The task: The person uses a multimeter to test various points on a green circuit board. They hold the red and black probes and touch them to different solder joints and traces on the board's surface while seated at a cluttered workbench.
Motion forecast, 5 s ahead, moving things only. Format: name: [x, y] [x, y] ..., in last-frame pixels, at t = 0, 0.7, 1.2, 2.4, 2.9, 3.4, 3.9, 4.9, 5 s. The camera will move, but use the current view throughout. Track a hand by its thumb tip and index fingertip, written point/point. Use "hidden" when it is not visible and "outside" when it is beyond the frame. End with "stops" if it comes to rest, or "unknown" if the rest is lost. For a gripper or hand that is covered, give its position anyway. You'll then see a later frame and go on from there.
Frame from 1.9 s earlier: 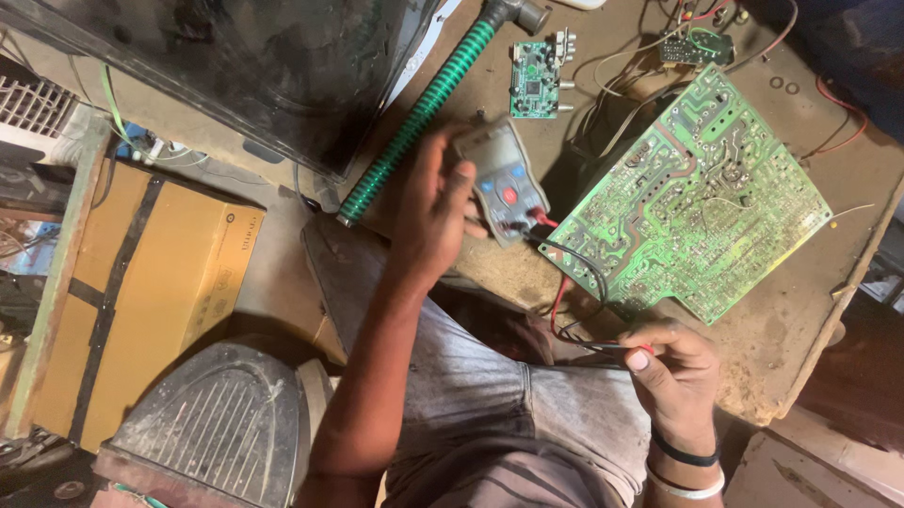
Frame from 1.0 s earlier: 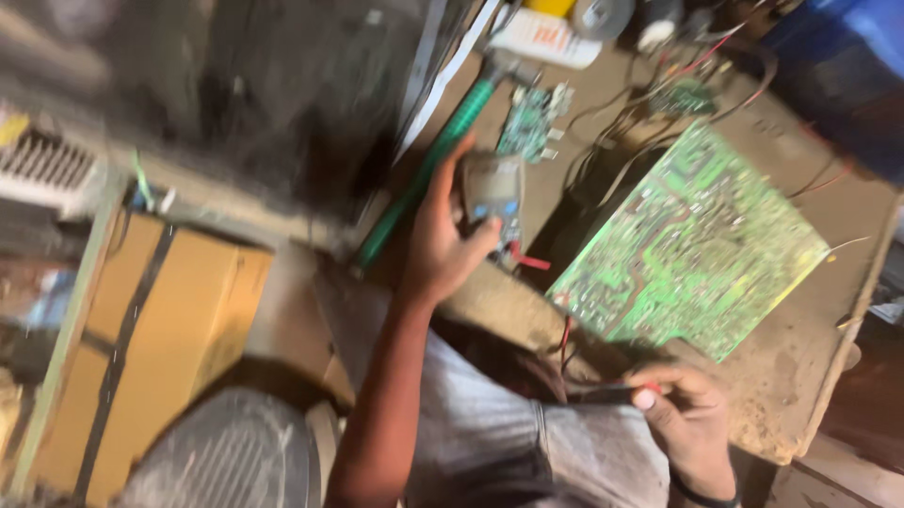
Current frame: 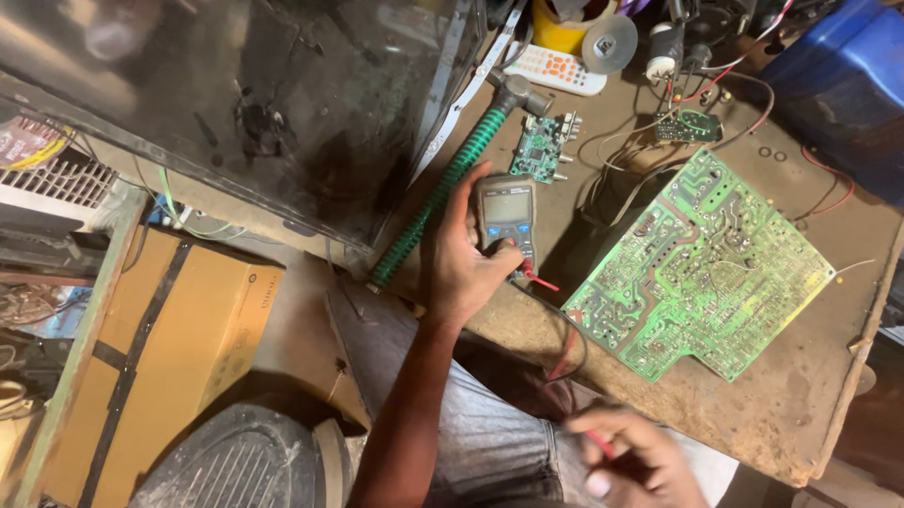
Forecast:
grey digital multimeter: [507, 222] [482, 229] stops
red test probe: [600, 443] [559, 434] [627, 476] [674, 475] [518, 314] [553, 306] stops
black test probe: hidden hidden [648, 489] [686, 472] [769, 405] [701, 363] [695, 371] stops
left hand: [513, 245]/[488, 164] [497, 240]/[449, 179] [476, 338]/[472, 367] [624, 434]/[646, 421] [554, 308]/[542, 280] [601, 290]/[598, 282] [596, 293]/[590, 286] stops
right hand: [591, 486]/[582, 430] [554, 483]/[535, 414] outside/[599, 438] [623, 488]/[635, 439] [790, 409]/[798, 391] [661, 323]/[670, 308] [642, 317]/[650, 307] [642, 321]/[651, 309] [646, 320]/[658, 308]

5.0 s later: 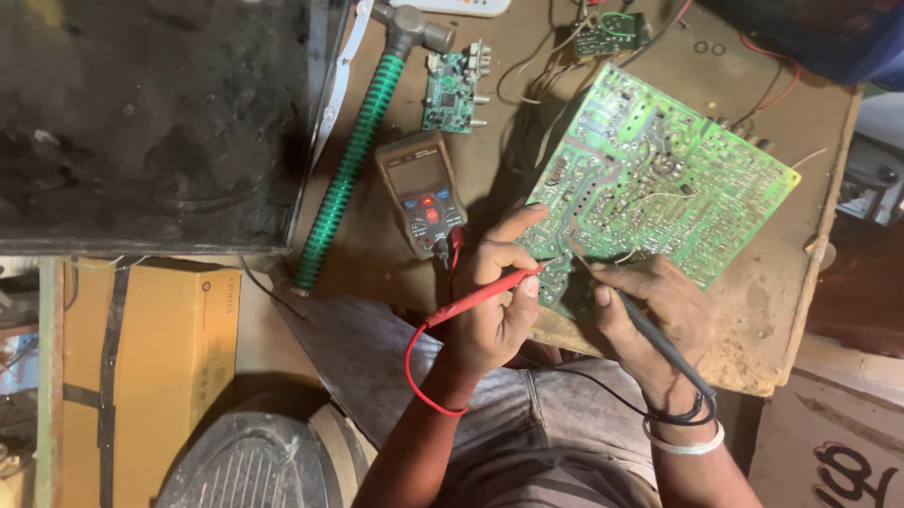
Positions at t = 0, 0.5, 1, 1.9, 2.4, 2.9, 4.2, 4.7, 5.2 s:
red test probe: [483, 294] [484, 295] [530, 372] [473, 372] [494, 418] outside [521, 332] [516, 334] [502, 334]
black test probe: [654, 333] [688, 321] [646, 364] [640, 424] hidden hidden [668, 344] [650, 330] [655, 333]
large green circuit board: [653, 188] [653, 188] [653, 188] [653, 188] [653, 188] [653, 188] [653, 188] [675, 210] [675, 206]
left hand: [537, 270]/[530, 262] [537, 269]/[531, 264] [600, 341]/[587, 300] [587, 387]/[572, 389] [498, 434]/[496, 424] outside/[488, 504] [567, 304]/[547, 220] [552, 312]/[543, 230] [527, 312]/[543, 235]
right hand: [593, 284]/[605, 268] [630, 277]/[648, 262] [612, 331]/[638, 335] [586, 405]/[622, 382] unknown

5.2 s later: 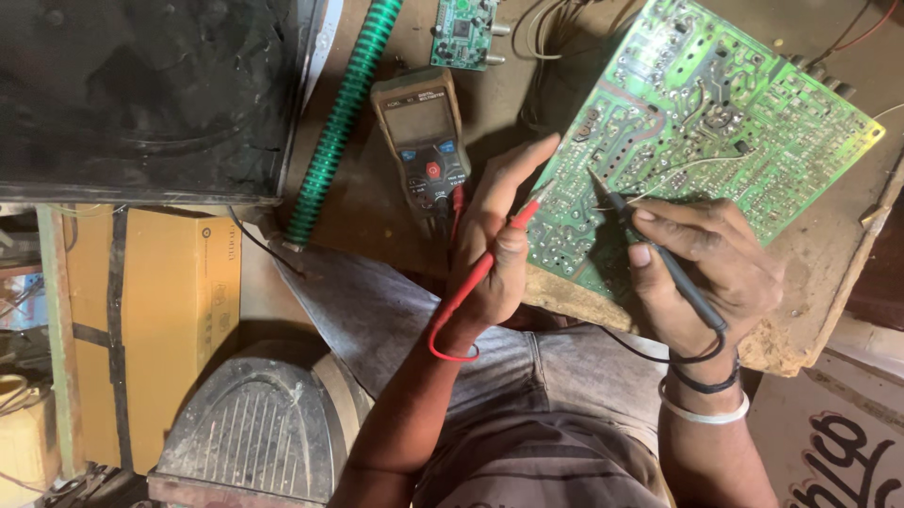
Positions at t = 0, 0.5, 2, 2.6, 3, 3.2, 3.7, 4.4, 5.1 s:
red test probe: [489, 258] [478, 266] [481, 269] [481, 266] [479, 270] [478, 269] [475, 267] [495, 264] [484, 281]
black test probe: [670, 264] [683, 259] [661, 266] [661, 262] [663, 265] [665, 268] [750, 299] [820, 300] [806, 355]
large green circuit board: [699, 138] [699, 135] [700, 137] [696, 132] [695, 134] [692, 135] [664, 151] [652, 152] [656, 149]
left hand: [518, 226]/[544, 145] [497, 246]/[540, 153] [533, 210]/[543, 160] [532, 211]/[541, 158] [529, 211]/[542, 160] [531, 212]/[541, 159] [523, 206]/[534, 165] [513, 213]/[534, 151] [498, 229]/[511, 198]
right hand: [631, 233]/[644, 214] [649, 235]/[666, 214] [624, 238]/[637, 215] [624, 238]/[636, 218] [626, 240]/[636, 220] [625, 240]/[638, 220] [722, 251]/[728, 214] [801, 235]/[837, 230] [767, 299]/[821, 265]

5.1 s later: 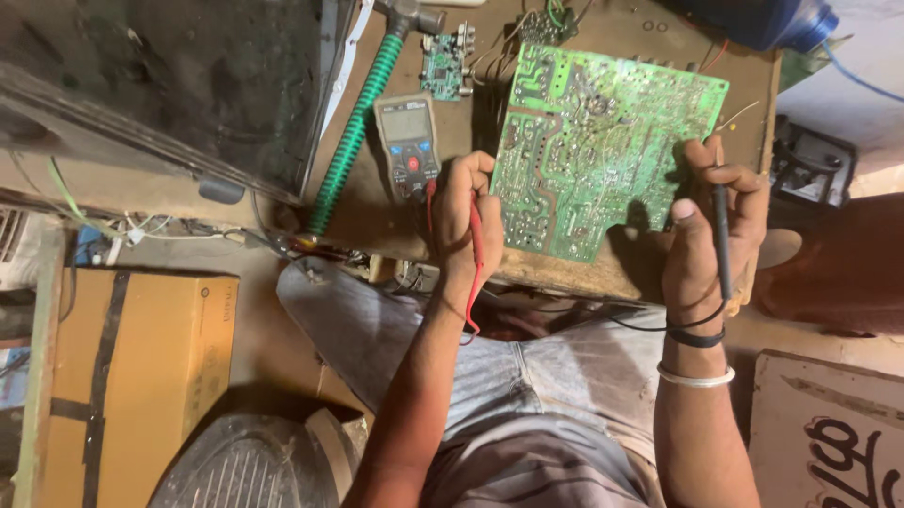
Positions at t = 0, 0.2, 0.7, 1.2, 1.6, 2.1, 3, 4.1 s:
red test probe: [476, 236] [474, 233] [473, 228] [479, 222] [483, 219] [482, 211] [482, 212] [491, 197]
black test probe: [722, 237] [719, 225] [693, 201] [705, 253] [616, 220] [620, 196] [613, 196] [613, 201]
large green circuit board: [605, 152] [604, 136] [594, 135] [594, 121] [601, 117] [597, 108] [600, 110] [593, 104]
left hand: [483, 192]/[490, 164] [482, 180]/[489, 157] [484, 189]/[486, 180] [484, 181]/[485, 173] [486, 176]/[487, 167] [486, 169]/[485, 160] [489, 164]/[487, 153] [498, 150]/[490, 138]
right hand: [683, 199]/[715, 171] [676, 185]/[702, 163] [648, 187]/[672, 153] [755, 210]/[721, 196] [585, 199]/[605, 180] [576, 162]/[588, 165] [571, 163]/[584, 159] [569, 167]/[582, 164]

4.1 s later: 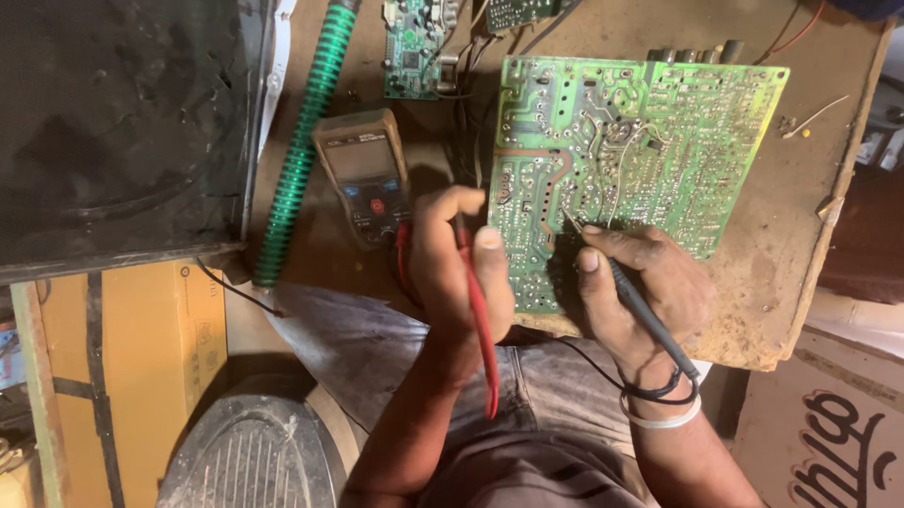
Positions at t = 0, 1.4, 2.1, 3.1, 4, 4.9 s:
red test probe: [475, 294] [452, 242] stops
black test probe: [638, 303] [649, 302] [642, 302] [649, 284] stops
left hand: [486, 230]/[477, 202] [510, 187]/[493, 97] [506, 186]/[494, 91] [506, 182]/[497, 101] stops
right hand: [583, 244]/[601, 239] [595, 241]/[609, 231] [589, 249]/[603, 240] [606, 220]/[618, 214] [597, 221]/[608, 211] [607, 218]/[618, 214]

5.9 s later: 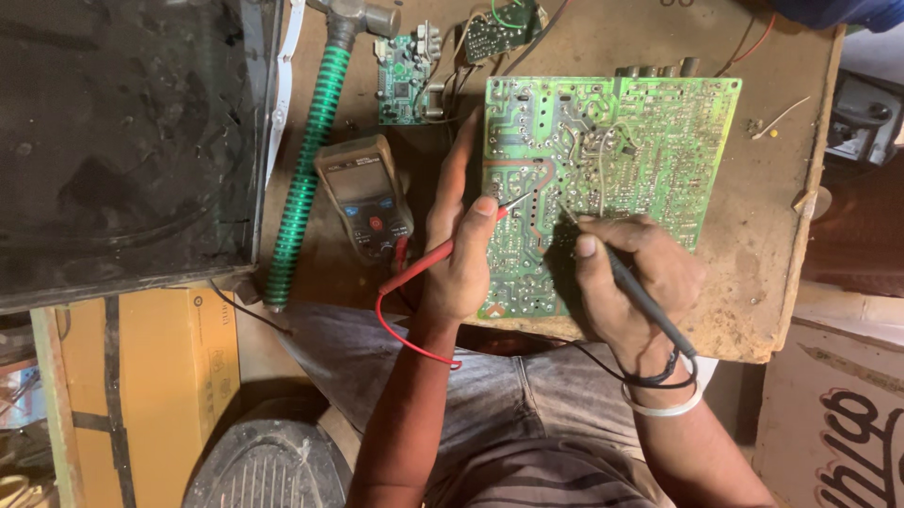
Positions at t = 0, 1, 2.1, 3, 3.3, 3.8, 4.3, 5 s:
black test probe: [640, 294] [624, 368] [620, 357] [614, 359] [609, 359] [626, 348] [620, 361] [600, 371]
right hand: [583, 232]/[595, 228] [559, 324]/[569, 313] [560, 308]/[573, 302] [556, 309]/[566, 304] [551, 316]/[562, 307] [562, 308]/[567, 292] [563, 313]/[574, 303] [551, 323]/[559, 317]

